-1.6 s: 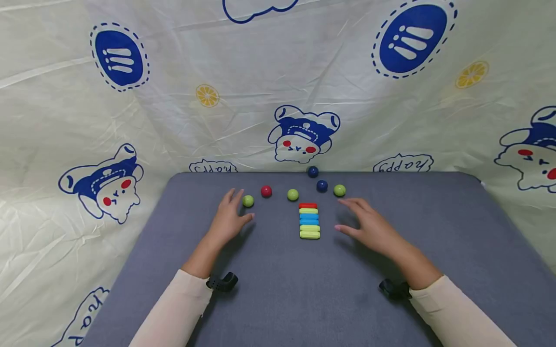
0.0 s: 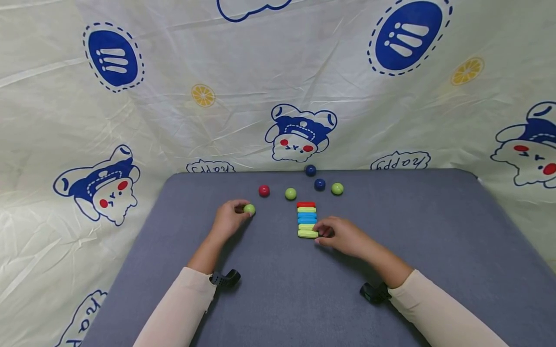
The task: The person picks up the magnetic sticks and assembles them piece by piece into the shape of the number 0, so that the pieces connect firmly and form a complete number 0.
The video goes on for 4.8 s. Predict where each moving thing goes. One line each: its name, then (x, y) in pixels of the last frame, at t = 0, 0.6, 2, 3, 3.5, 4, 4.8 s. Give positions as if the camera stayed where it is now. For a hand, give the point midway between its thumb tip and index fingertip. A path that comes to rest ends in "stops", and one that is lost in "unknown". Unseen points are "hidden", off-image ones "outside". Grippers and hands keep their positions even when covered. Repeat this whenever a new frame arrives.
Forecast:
green magnetic ball: (249, 209) (255, 218) (284, 240) stops
left hand: (261, 208) (266, 217) (294, 239) stops
right hand: (324, 235) (323, 237) (320, 242) (321, 239) (331, 219) (344, 201) (347, 185)

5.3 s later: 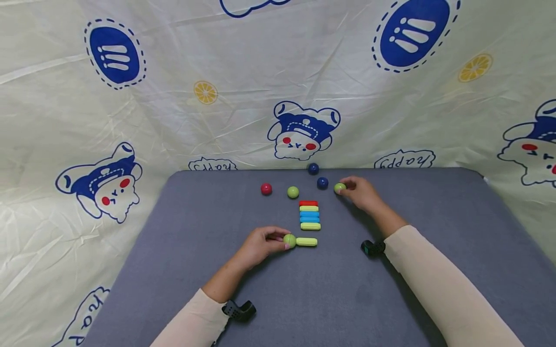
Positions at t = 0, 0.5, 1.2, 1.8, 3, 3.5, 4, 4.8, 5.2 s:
green magnetic ball: (340, 188) (341, 198) (339, 217) (335, 232) (324, 242) stops
left hand: (300, 238) (299, 238) (300, 238) (300, 238) (300, 238) (301, 238) (301, 230) (315, 225) (315, 226)
right hand: (348, 187) (348, 196) (346, 215) (342, 229) (330, 238) stops

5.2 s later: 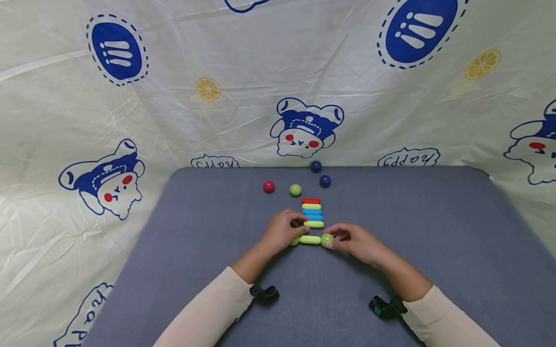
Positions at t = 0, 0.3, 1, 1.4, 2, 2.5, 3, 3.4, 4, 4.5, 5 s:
yellow magnetic stick: (314, 225) (313, 225) (309, 222) (294, 218) (275, 232) (273, 243) (280, 247) (288, 250) (290, 252) stops
left hand: (318, 224) (317, 225) (313, 222) (301, 219) (282, 234) (279, 245) (287, 247) (297, 250) stops

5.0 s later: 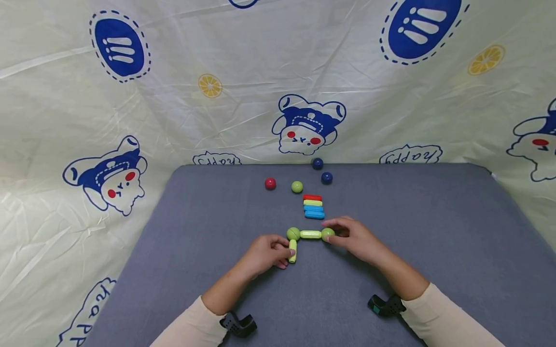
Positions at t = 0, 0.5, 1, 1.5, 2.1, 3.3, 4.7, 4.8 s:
green magnetic ball: (297, 187) (297, 187) (297, 187) (297, 187) (297, 187) (298, 188) (275, 235) (275, 243)
left hand: (303, 249) (303, 249) (303, 248) (297, 237) (296, 196) (310, 186) (289, 233) (288, 241)
right hand: (332, 230) (317, 231) (311, 231) stops

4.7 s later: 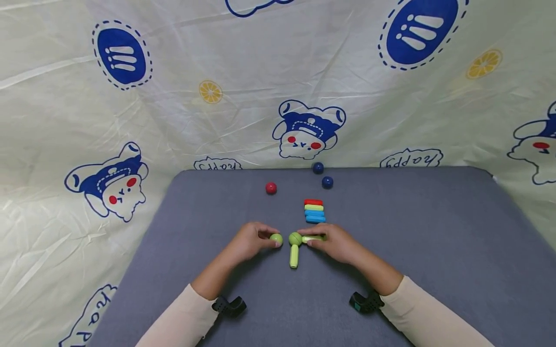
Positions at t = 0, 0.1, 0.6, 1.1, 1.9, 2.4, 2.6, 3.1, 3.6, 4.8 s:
green magnetic ball: (295, 239) (295, 239) (295, 239) (295, 239) (295, 239) (295, 239) (295, 239) (295, 239) (295, 239) (295, 227)
yellow magnetic stick: (312, 238) (312, 239) (312, 239) (312, 239) (313, 239) (313, 239) (313, 239) (313, 239) (313, 239) (311, 226)
green magnetic ball: hidden hidden hidden hidden hidden (330, 239) (330, 239) (330, 239) (330, 239) (328, 224)
yellow magnetic stick: (295, 256) (295, 256) (295, 256) (295, 256) (295, 256) (295, 256) (295, 256) (295, 256) (295, 256) (296, 243)
green magnetic ball: (276, 240) (276, 248) (285, 277) (291, 275) (294, 274) (294, 275) (294, 275) (294, 275) (295, 275) (297, 259)
blue magnetic stick: (315, 219) (315, 219) (315, 219) (315, 219) (315, 219) (315, 219) (316, 220) (316, 221) (319, 216) (301, 282)
left hand: (290, 238) (289, 245) (296, 274) (301, 272) (303, 272) (303, 271) (302, 271) (302, 269) (302, 269) (306, 256)

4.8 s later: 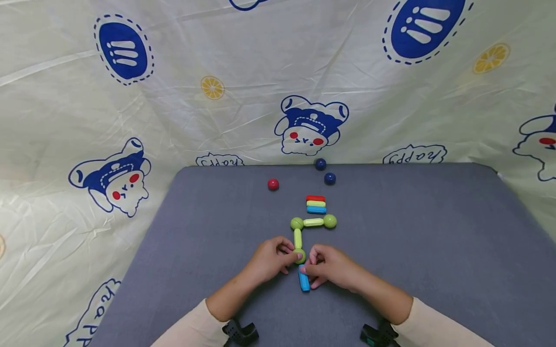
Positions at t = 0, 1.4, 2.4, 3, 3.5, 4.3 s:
red magnetic ball: (273, 184) (273, 184) (273, 184) (273, 184) (273, 183) (271, 197)
left hand: (308, 252) (307, 252) (298, 238) (277, 186) (284, 183) (284, 197)
right hand: (316, 265) (333, 221) stops

